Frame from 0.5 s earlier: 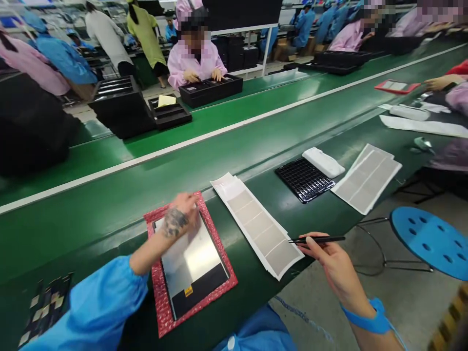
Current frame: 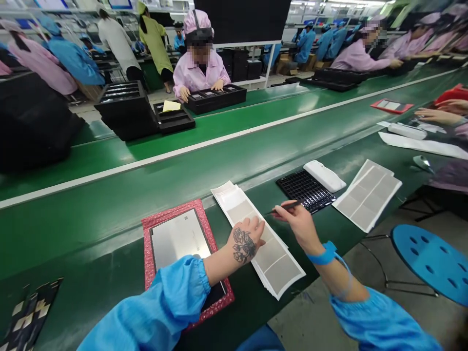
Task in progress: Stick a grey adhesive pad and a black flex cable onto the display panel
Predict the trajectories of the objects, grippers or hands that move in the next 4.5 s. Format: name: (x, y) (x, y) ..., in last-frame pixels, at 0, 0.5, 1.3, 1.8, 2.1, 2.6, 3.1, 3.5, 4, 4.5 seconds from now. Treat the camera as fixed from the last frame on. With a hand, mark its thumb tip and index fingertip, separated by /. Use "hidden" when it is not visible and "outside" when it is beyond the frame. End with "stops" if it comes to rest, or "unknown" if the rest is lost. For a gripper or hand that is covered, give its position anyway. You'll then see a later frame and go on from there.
black tweezers: (285, 207) (268, 201) (248, 220) (278, 251) (252, 278) (241, 280) (244, 281) stops
grey adhesive pad: (241, 212) (241, 212) (238, 208) (233, 257) (211, 273) (203, 283) (207, 293) stops
right hand: (277, 209)/(282, 209) (260, 200)/(266, 200) (241, 223)/(246, 220) (254, 258)/(266, 246) (228, 283)/(245, 268) (222, 284)/(235, 274) (229, 281)/(238, 277) stops

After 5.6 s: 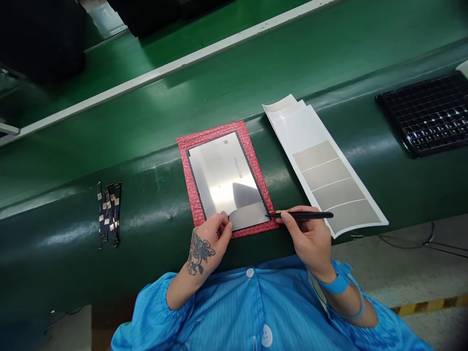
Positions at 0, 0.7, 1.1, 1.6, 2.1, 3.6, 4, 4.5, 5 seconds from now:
black tweezers: (300, 214) (299, 215) (300, 215) (300, 215) (301, 215) (299, 215) (309, 220) (301, 223) (291, 227)
grey adhesive pad: (247, 215) (247, 216) (247, 215) (248, 216) (248, 215) (244, 218) (247, 218) (241, 222) (225, 227)
left hand: (229, 223)/(227, 232) (229, 224)/(228, 233) (229, 224)/(228, 233) (229, 224)/(228, 233) (229, 223)/(228, 232) (262, 239)/(260, 216) (269, 242)/(266, 213) (251, 248)/(238, 213) (237, 264)/(231, 231)
right hand: (281, 212)/(287, 210) (282, 212)/(287, 211) (282, 212)/(288, 211) (281, 212)/(286, 210) (281, 212)/(287, 210) (282, 212)/(288, 209) (292, 214)/(292, 211) (263, 239)/(243, 222) (270, 218)/(265, 207)

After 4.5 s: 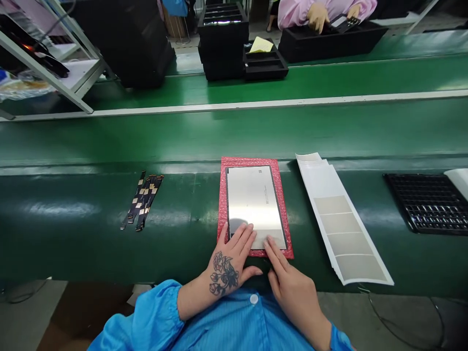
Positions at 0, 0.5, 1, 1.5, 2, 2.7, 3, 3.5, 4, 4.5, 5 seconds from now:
black tweezers: (319, 257) (313, 256) (293, 241) (293, 243) (287, 244) (277, 249) (249, 235) (259, 223) (255, 221) (253, 225) (252, 226)
grey adhesive pad: (267, 240) (257, 238) stops
black flex cable: hidden hidden hidden hidden hidden (149, 221) (231, 230) (255, 204) (256, 206) (252, 207) (252, 207)
left hand: (263, 272)/(257, 234) (248, 282)/(247, 249) (146, 215)/(141, 216) (140, 208)/(134, 219) (133, 211)/(131, 214) (148, 232)/(141, 208) (225, 244)/(241, 224) (244, 235)/(240, 245) (239, 242)/(247, 237) (238, 246)/(246, 242) (238, 246)/(246, 242)
right hand: (277, 265)/(262, 243) (294, 244)/(289, 233) (275, 233)/(273, 231) (276, 234)/(274, 233) (271, 238)/(268, 235) (255, 244)/(254, 248) (228, 240)/(230, 246) (241, 225)/(249, 231) (252, 222)/(252, 229) (248, 226)/(250, 235) (248, 226)/(250, 235)

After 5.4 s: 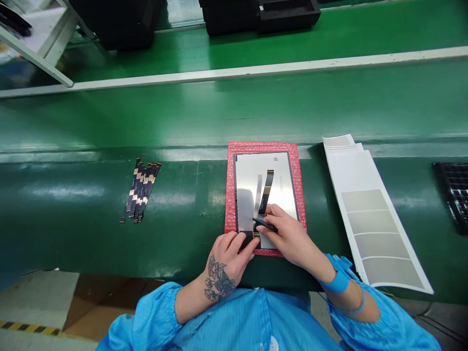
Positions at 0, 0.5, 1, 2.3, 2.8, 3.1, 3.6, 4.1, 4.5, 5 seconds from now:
display panel on red bubble wrap: (265, 199) (265, 199) (258, 209) (210, 101) stops
black tweezers: (263, 223) (293, 207) (301, 233) outside (467, 206) (454, 211) (446, 209) (441, 204) (446, 215) outside
grey adhesive pad: (270, 243) (270, 243) (272, 249) (177, 110) (177, 110) (177, 110) hidden hidden hidden hidden
black flex cable: (264, 200) (259, 203) (250, 212) (205, 94) stops
grey adhesive pad: (363, 201) (363, 201) (363, 201) (363, 201) (363, 201) (363, 201) (363, 201) (369, 201) (365, 199) (448, 218)
left hand: (248, 249)/(257, 239) (247, 248)/(252, 231) (242, 223)/(240, 214) (321, 228)/(324, 223) (392, 246)/(390, 215) (376, 245)/(386, 217) (372, 247)/(381, 217) (361, 203)/(360, 199) (350, 179)/(359, 182) (350, 176)/(370, 179)
right hand: (260, 223)/(265, 235) (287, 206)/(294, 200) (288, 227)/(286, 234) (459, 261)/(406, 251) (447, 203)/(432, 199) (443, 207)/(437, 208) (429, 203)/(425, 206) (425, 197)/(421, 202) (419, 208)/(417, 209) outside

